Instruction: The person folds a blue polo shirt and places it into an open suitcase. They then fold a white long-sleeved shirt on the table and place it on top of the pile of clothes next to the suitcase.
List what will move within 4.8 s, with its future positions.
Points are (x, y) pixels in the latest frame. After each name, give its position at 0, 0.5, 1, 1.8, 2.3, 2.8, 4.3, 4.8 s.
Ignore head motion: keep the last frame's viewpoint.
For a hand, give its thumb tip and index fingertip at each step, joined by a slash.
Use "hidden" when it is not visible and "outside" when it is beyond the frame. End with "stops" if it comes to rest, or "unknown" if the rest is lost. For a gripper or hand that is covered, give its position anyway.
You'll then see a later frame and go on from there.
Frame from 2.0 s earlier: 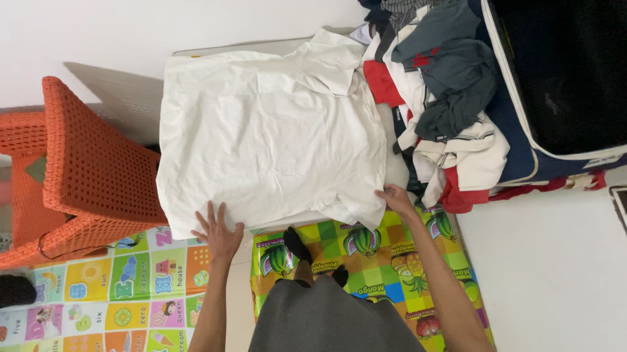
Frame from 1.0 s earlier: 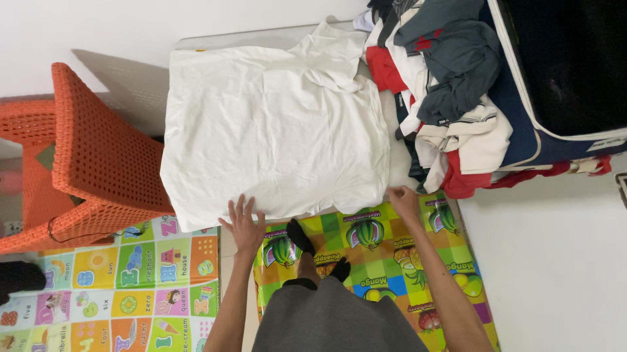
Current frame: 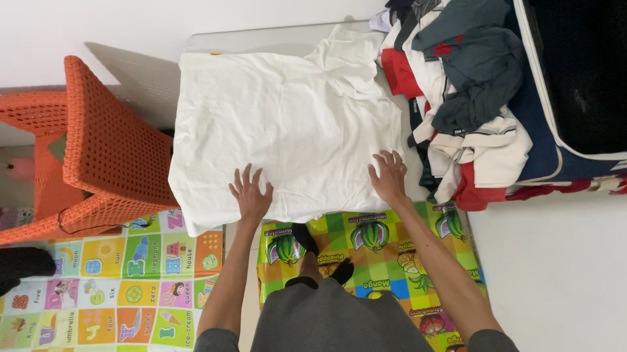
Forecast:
white T-shirt: (289, 134) (284, 143) (280, 141) (283, 123) (281, 116) (272, 112) (286, 123) (288, 121)
left hand: (269, 187)/(260, 172) (236, 167)/(228, 156) (237, 124)/(225, 107) (241, 83)/(222, 61) (242, 72)/(223, 54) (238, 141)/(224, 123) (298, 200)/(288, 180) (268, 210)/(254, 195)
right hand: (371, 169)/(375, 158) (368, 146)/(378, 139) (342, 95)/(351, 83) (322, 62)/(333, 36) (321, 46)/(332, 27) (326, 116)/(329, 96) (325, 187)/(323, 171) (387, 192)/(395, 173)

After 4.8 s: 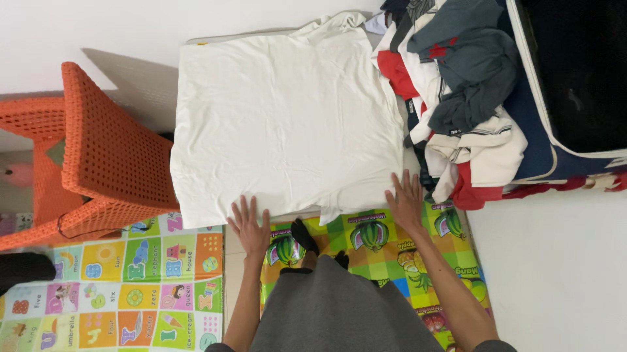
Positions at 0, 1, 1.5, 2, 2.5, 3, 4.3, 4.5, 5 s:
white T-shirt: (287, 123) (291, 131) (291, 126) (294, 128) (285, 132) (288, 131) (284, 109) stops
left hand: (267, 211)/(253, 196) (264, 219)/(252, 209) (252, 212)/(250, 205) (202, 213)/(205, 216) (159, 214)/(154, 210) (165, 212)/(165, 207) (153, 168)/(156, 172) (154, 167)/(154, 170) (150, 157)/(154, 164)
right hand: (386, 192)/(393, 173) (387, 194)/(391, 181) (393, 187)/(396, 182) (395, 187)/(405, 192) (399, 185)/(403, 183) (391, 195)/(392, 193) (399, 119)/(397, 118) (373, 136)/(382, 140) (380, 125)/(384, 117)

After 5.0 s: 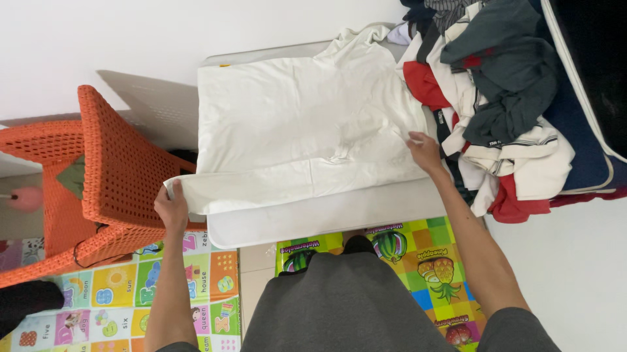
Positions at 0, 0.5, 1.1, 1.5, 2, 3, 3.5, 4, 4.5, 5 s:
left hand: (176, 180)/(179, 186) (164, 173)/(167, 180) (175, 173)/(176, 165) (190, 193)/(184, 164) (183, 194)/(179, 166) (282, 197)/(270, 175) (322, 193)/(320, 173) (269, 187)/(256, 173) (259, 194)/(238, 182) (255, 190)/(231, 178)
right hand: (406, 140)/(409, 131) (420, 141)/(422, 139) (414, 148)/(403, 134) (415, 160)/(411, 143) (419, 152)/(417, 135) (414, 165)/(419, 155) (357, 189)/(358, 167) (400, 186)/(408, 164) (402, 180)/(408, 161) (397, 165)/(407, 148)

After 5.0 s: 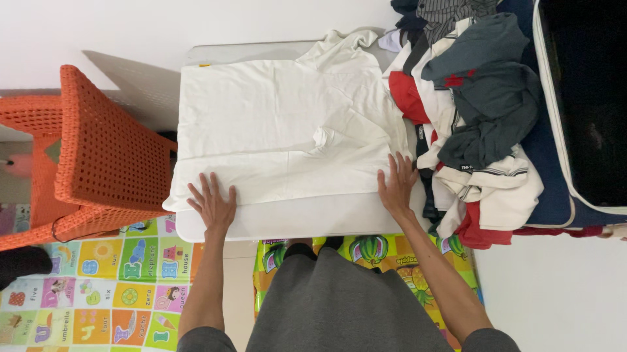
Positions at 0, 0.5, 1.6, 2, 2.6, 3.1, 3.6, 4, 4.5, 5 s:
left hand: (233, 188)/(210, 174) (233, 190)/(210, 174) (317, 165)/(313, 151) (332, 144)/(323, 147) (322, 142)/(307, 125) (314, 147)/(308, 134) (317, 188)/(308, 166) (233, 193)/(214, 178) (268, 193)/(243, 177) (303, 192)/(285, 169)
right hand: (379, 173)/(390, 157) (373, 177)/(390, 156) (383, 152)/(388, 144) (372, 141)/(378, 130) (381, 130)/(382, 121) (384, 142)/(390, 129) (330, 182)/(327, 163) (369, 182)/(378, 158) (363, 177)/(373, 158) (372, 168)/(381, 146)

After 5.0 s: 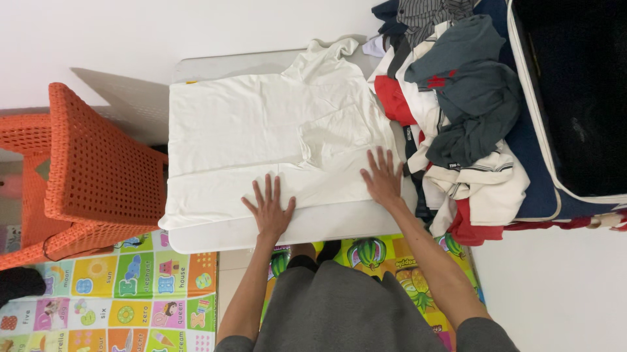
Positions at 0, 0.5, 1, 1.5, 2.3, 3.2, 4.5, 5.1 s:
left hand: (294, 199)/(276, 177) (294, 199)/(275, 177) (296, 198)/(290, 182) (311, 160)/(299, 158) (307, 145)/(307, 143) (311, 192)/(312, 179) (323, 197)/(314, 165) (312, 192)/(302, 170)
right hand: (362, 172)/(370, 151) (348, 179)/(352, 158) (371, 167)/(372, 156) (361, 139)/(367, 128) (363, 131)/(361, 130) (370, 179)/(367, 167) (374, 180)/(371, 152) (368, 180)/(372, 163)

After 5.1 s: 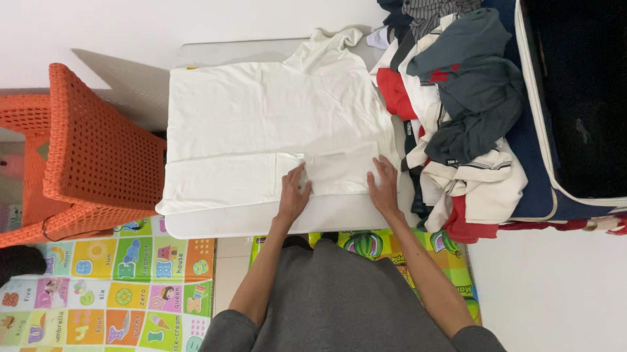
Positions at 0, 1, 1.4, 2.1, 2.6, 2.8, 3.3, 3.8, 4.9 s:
left hand: (312, 185)/(303, 162) (198, 207)/(172, 200) (261, 195)/(248, 174) (288, 191)/(280, 171) (326, 188)/(319, 162) (325, 188)/(318, 162) (310, 193)/(302, 169) (209, 196)/(193, 180) (230, 191)/(204, 177)
right hand: (368, 175)/(374, 158) (368, 182)/(376, 162) (333, 185)/(334, 162) (365, 181)/(371, 163) (354, 171)/(357, 151) (365, 164)/(377, 145) (340, 177)/(345, 155) (343, 177)/(349, 155) (357, 178)/(374, 164)

